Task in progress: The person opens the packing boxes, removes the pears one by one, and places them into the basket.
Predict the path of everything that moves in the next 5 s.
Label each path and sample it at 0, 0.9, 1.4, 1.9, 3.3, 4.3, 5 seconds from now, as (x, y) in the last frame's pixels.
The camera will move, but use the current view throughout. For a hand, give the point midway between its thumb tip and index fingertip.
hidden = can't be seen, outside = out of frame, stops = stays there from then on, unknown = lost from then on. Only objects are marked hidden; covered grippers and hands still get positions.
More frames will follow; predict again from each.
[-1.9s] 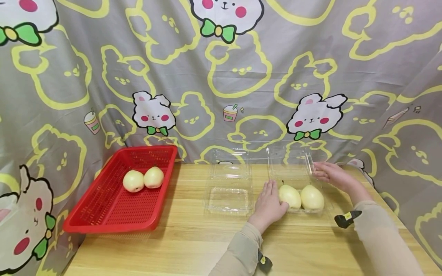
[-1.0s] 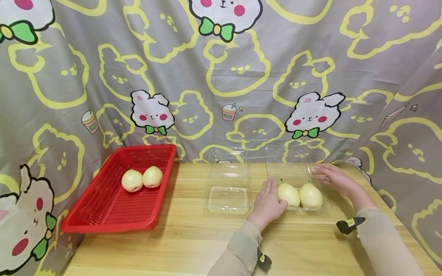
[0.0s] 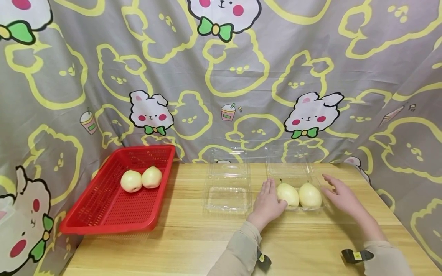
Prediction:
left hand: (279, 191) (279, 191) (282, 190) (293, 189) (297, 198) (298, 195) (299, 195)

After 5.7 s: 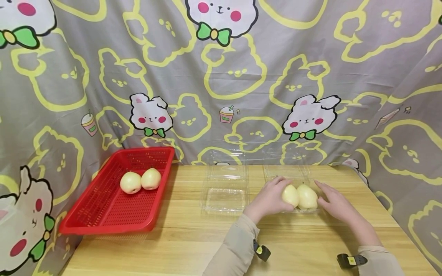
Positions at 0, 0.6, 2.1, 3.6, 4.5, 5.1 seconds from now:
pale yellow pear: (289, 196) (284, 193) (243, 188) (202, 181) (166, 178) (151, 178)
left hand: (295, 196) (289, 193) (247, 187) (205, 180) (168, 178) (151, 178)

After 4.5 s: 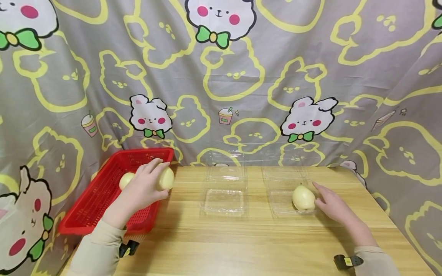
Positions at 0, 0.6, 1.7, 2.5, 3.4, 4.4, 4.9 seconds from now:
pale yellow pear: (165, 179) (150, 179) (124, 171) (118, 174) (118, 178) (123, 186) (122, 188)
left hand: (167, 178) (150, 178) (124, 169) (118, 170) (119, 173) (124, 182) (123, 184)

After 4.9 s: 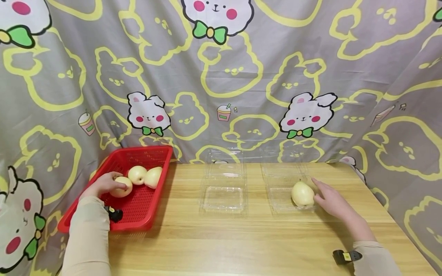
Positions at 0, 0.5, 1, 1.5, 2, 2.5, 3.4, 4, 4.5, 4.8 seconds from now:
left hand: (122, 183) (123, 184) (123, 183) (120, 179) (118, 179) (114, 176) (111, 169) (113, 160) (124, 152) (133, 152)

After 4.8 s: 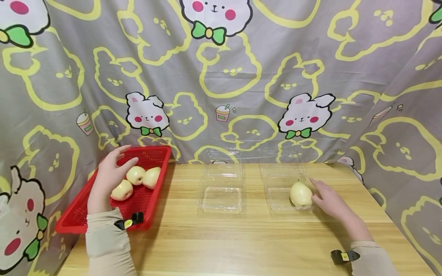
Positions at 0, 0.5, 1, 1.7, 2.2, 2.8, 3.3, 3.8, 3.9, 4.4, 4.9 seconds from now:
left hand: (132, 152) (154, 152) (179, 151) (220, 153) (251, 159) (280, 168) (293, 177) unknown

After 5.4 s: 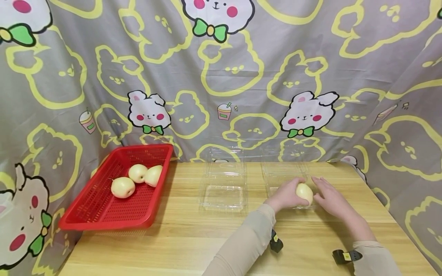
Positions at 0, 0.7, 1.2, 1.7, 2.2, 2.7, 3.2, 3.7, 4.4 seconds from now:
pale yellow pear: (304, 192) (304, 191) (301, 187) (295, 183) (287, 179) (275, 175) (261, 170) (250, 166) (227, 160)
left hand: (309, 193) (310, 189) (307, 187) (301, 183) (291, 178) (278, 175) (265, 170) (253, 166) (229, 159)

